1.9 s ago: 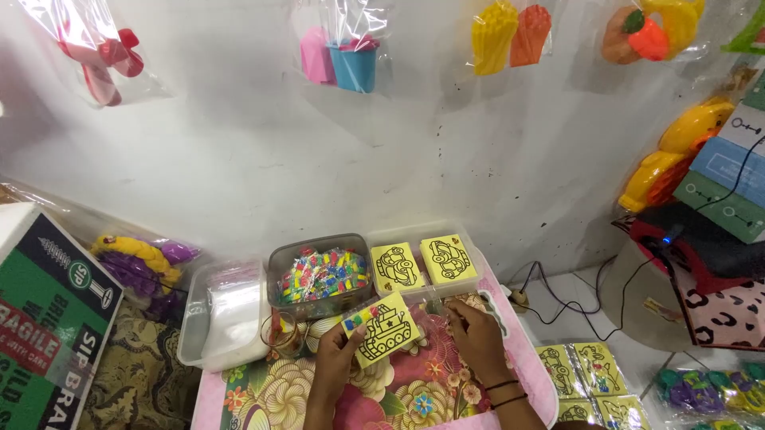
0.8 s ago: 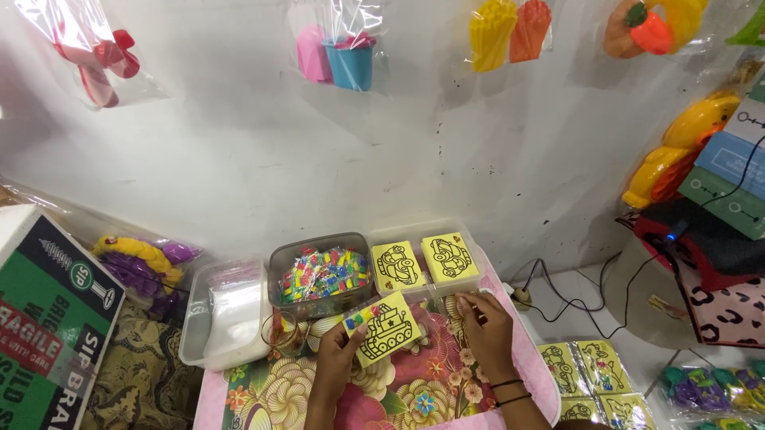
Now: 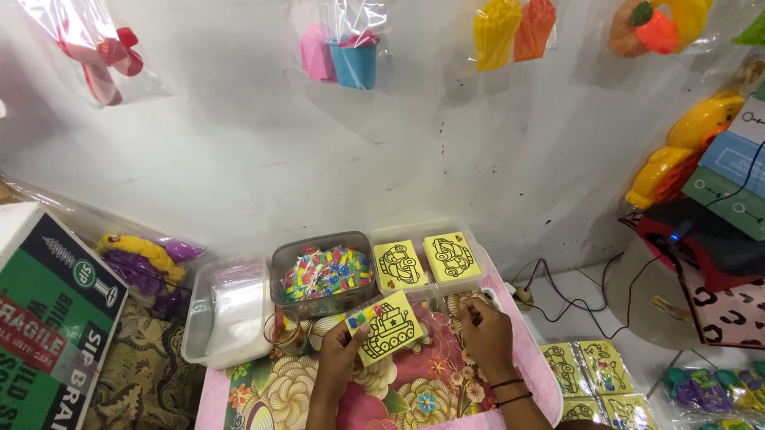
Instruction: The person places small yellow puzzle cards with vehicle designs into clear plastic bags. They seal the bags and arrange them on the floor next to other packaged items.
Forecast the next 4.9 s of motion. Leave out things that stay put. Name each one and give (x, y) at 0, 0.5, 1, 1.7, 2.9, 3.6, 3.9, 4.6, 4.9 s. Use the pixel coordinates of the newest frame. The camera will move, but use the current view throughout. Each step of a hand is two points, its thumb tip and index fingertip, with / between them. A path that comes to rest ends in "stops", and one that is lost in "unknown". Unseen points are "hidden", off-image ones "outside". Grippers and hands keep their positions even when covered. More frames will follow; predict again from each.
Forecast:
yellow tank card in clear plastic bag: (385, 327) (384, 327) (384, 329) (394, 342) (397, 344) (398, 342) (399, 341) (391, 331) (381, 322)
left hand: (364, 327)/(370, 331) (363, 327)/(371, 330) (363, 329)/(371, 333) (372, 339)/(375, 342) (389, 355)/(383, 333) (390, 351)/(386, 333) (390, 350)/(386, 333) (382, 341)/(377, 328) (375, 332)/(371, 319)
right hand: (461, 310)/(462, 308) (458, 309)/(467, 290) (455, 313)/(453, 305) (436, 333)/(430, 325) (426, 343)/(424, 340) (422, 344)/(415, 350) (432, 328)/(420, 345) (458, 308)/(455, 309) (432, 335)/(450, 279)

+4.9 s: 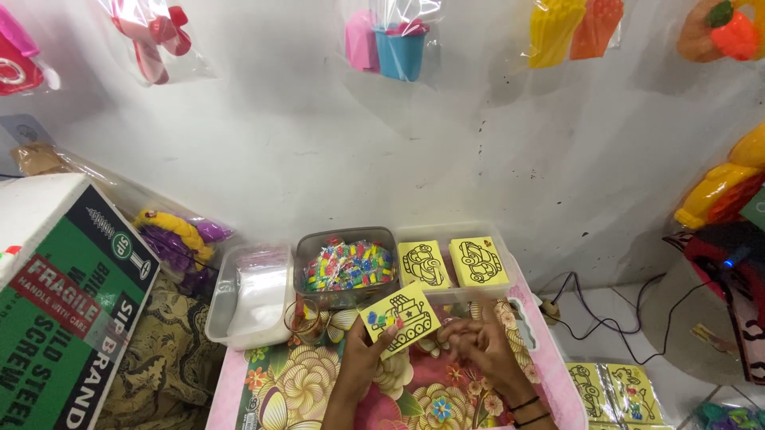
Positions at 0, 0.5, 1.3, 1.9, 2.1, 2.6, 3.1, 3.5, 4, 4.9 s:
yellow tank card in clear plastic bag: (400, 320) (431, 332) (431, 341) (427, 339) (429, 342) (430, 349) (432, 352) (432, 354) (427, 361) (437, 353)
left hand: (394, 330)/(391, 316) (396, 331)/(409, 337) (410, 346)/(403, 320) (412, 343)/(403, 321) (414, 347)/(405, 322) (408, 340)/(396, 312) (402, 331)/(405, 314) (398, 331)/(399, 311) (399, 334)/(401, 318) (412, 343)/(412, 328)
right hand: (453, 340)/(477, 284) (458, 335)/(455, 323) (453, 340)/(458, 300) (452, 339)/(456, 303) (452, 338)/(464, 291) (451, 345)/(455, 295) (452, 344)/(447, 308) (449, 345)/(448, 315) (449, 345)/(441, 321) (455, 331)/(455, 326)

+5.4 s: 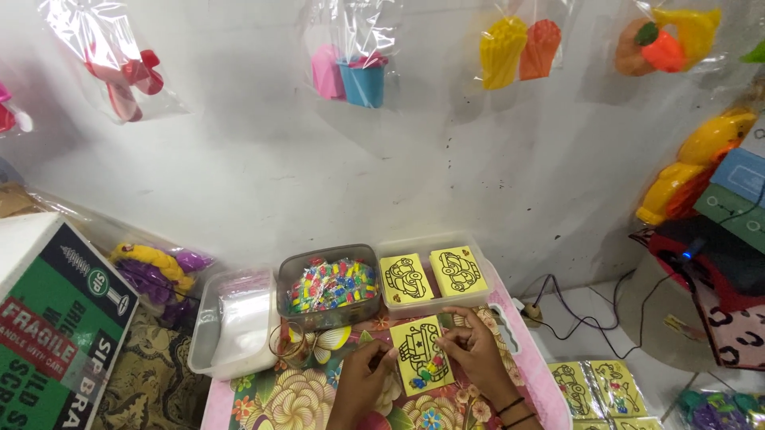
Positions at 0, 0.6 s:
yellow tank card in clear plastic bag: (422, 355) (560, 345)
right hand: (438, 344)/(443, 309) (586, 339)/(587, 317)

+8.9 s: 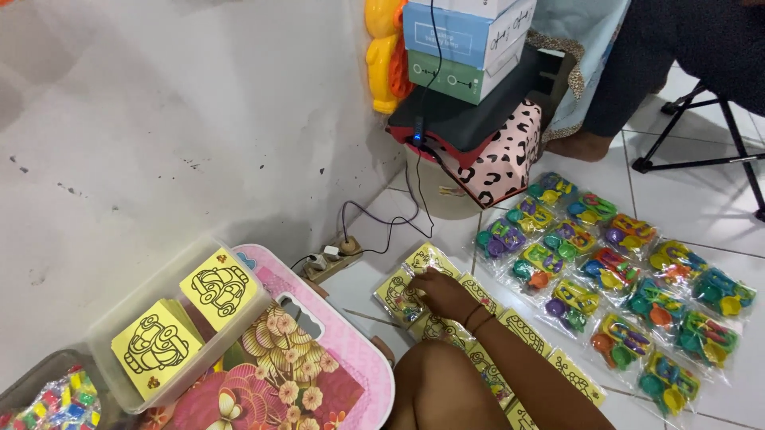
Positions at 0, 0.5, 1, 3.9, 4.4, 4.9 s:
right hand: (423, 300)/(411, 286) (444, 346)/(438, 333) (506, 355)/(494, 347) (537, 361)/(524, 342) (549, 394)/(551, 370) (533, 360)/(528, 336)

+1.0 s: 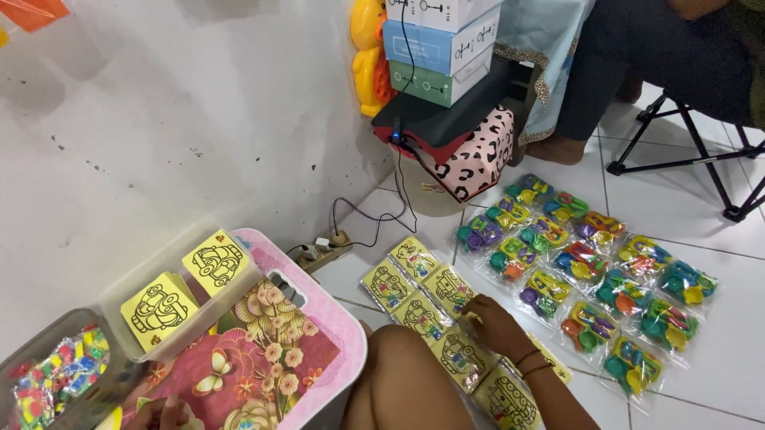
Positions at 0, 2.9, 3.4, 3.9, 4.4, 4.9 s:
right hand: (473, 322)/(463, 315) (504, 330)/(494, 313) (516, 363)/(519, 341) (496, 324)/(492, 303) (238, 376)/(246, 368) (179, 407)/(199, 394)

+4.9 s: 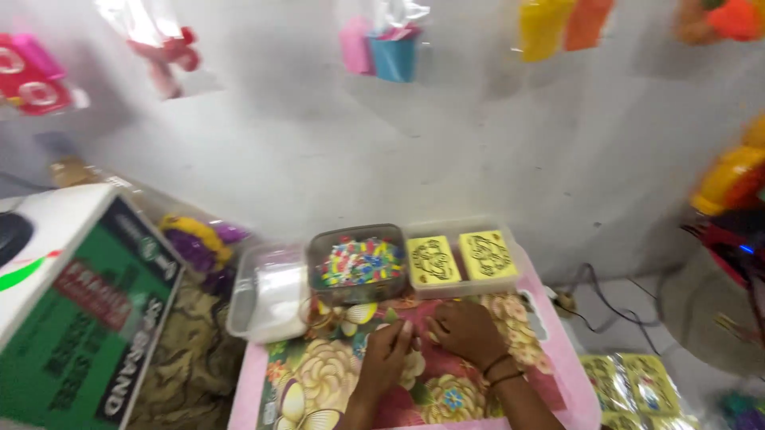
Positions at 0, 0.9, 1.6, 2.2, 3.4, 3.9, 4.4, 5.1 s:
empty clear plastic bag: hidden (304, 264) (301, 268) (431, 255) (455, 298) stops
left hand: (408, 327)/(415, 342) (297, 282)/(308, 279) (298, 275)/(304, 278) (418, 274)/(417, 279) (428, 302)/(431, 297) (421, 298)/(423, 305) (421, 296)/(421, 307) (426, 300)/(426, 303)
right hand: (433, 322)/(443, 325) (454, 303)/(467, 311) (453, 302)/(465, 310) (470, 289)/(465, 294) (485, 285)/(478, 280) (486, 281)/(478, 287) (491, 282)/(481, 286) (486, 289)/(471, 280)

